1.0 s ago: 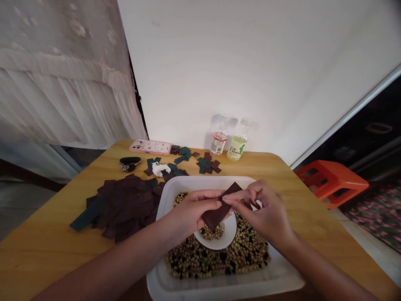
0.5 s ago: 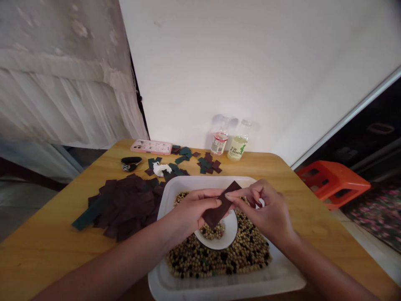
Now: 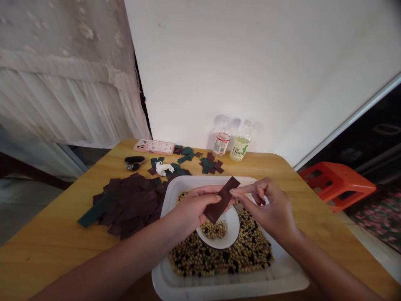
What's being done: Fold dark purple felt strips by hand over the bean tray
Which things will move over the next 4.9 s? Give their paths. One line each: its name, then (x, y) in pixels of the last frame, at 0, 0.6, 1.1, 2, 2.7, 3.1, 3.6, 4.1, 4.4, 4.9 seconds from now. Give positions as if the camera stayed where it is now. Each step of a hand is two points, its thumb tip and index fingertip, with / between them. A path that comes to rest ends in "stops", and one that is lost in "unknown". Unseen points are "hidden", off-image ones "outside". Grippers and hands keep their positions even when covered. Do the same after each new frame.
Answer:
right hand: (236, 196)/(259, 205) (235, 197)/(258, 206) (237, 197)/(258, 208) (238, 196)/(260, 211) (236, 200)/(261, 216) (236, 200)/(260, 217) (236, 199)/(260, 217) (236, 201)/(261, 219) (239, 197)/(264, 216) (242, 190)/(270, 207)

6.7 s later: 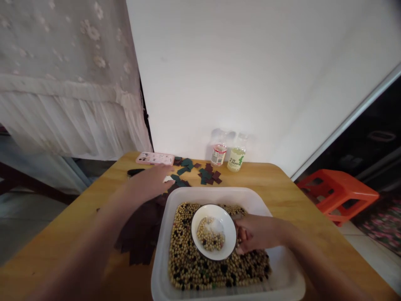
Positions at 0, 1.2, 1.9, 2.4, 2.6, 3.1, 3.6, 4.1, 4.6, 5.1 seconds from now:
dark purple felt strip: hidden hidden (227, 219) (219, 216) (223, 223) stops
left hand: (175, 177)/(176, 168) (208, 172)/(211, 165) (219, 212)/(229, 220) (221, 217)/(224, 216) (225, 221)/(229, 221) (224, 219)/(230, 220) (223, 217)/(230, 219) (224, 217)/(230, 218) (223, 218)/(233, 217) (222, 220)/(234, 219)
right hand: (241, 252)/(243, 246) (243, 252)/(245, 255) (244, 205)/(245, 213) (232, 205)/(230, 198) (225, 215)/(223, 208) (224, 216)/(223, 212) (225, 214)/(227, 209) (226, 213)/(227, 203) (226, 214)/(226, 207) (225, 214)/(230, 207)

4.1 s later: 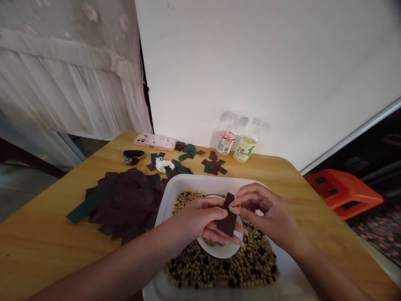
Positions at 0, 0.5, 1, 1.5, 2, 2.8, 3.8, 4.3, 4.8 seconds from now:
right hand: (234, 208)/(236, 197) (234, 209)/(235, 202) (233, 209)/(240, 202) (234, 210)/(245, 207) (235, 208)/(249, 207) (234, 207)/(245, 205) (235, 207)/(244, 205) (235, 207)/(243, 201) (239, 206)/(250, 201)

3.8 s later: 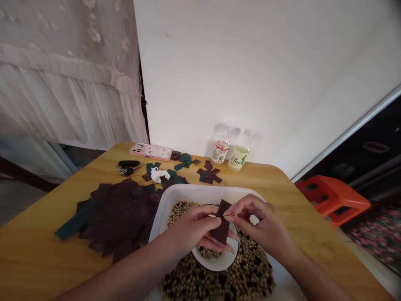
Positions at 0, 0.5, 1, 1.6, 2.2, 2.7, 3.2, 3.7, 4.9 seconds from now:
right hand: (230, 217)/(237, 215) (229, 217)/(237, 211) (233, 216)/(243, 211) (236, 215)/(265, 230) (236, 217)/(269, 236) (236, 217)/(268, 235) (236, 216)/(267, 235) (237, 215)/(268, 235) (238, 211)/(269, 232)

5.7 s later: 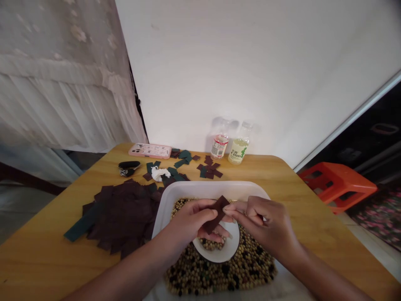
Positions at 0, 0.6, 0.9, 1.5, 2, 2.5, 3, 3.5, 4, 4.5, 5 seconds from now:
dark purple felt strip: (216, 214) (215, 214) (215, 214) (215, 214) (218, 224) (219, 224) (216, 218) (218, 226) (217, 218) stops
left hand: (225, 213)/(230, 211) (222, 214)/(229, 216) (222, 215)/(230, 217) (220, 213)/(229, 215) (225, 219)/(234, 218) (227, 222)/(236, 221) (225, 217)/(235, 217) (228, 222)/(236, 221) (223, 217)/(233, 217) (224, 216)/(233, 215) (224, 217)/(232, 220)
right hand: (233, 212)/(262, 231) (234, 212)/(263, 231) (234, 212)/(263, 231) (235, 210)/(264, 229) (234, 212)/(264, 231) (235, 212)/(262, 233) (233, 214)/(263, 237) (233, 215)/(261, 236) (232, 215)/(261, 239) (234, 215)/(263, 237) (234, 213)/(263, 236)

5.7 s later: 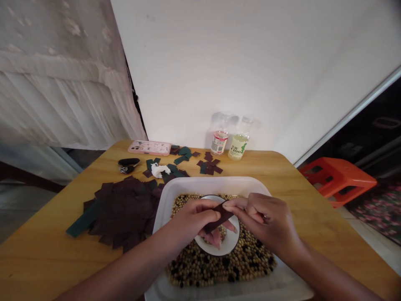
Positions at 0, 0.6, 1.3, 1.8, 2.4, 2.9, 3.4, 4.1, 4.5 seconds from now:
right hand: (235, 210)/(263, 230) (234, 210)/(262, 231) (234, 209)/(263, 230) (233, 209)/(263, 229) (232, 210)/(263, 229) (233, 211)/(262, 233) (234, 208)/(263, 230) (231, 208)/(252, 221) (231, 207)/(254, 220)

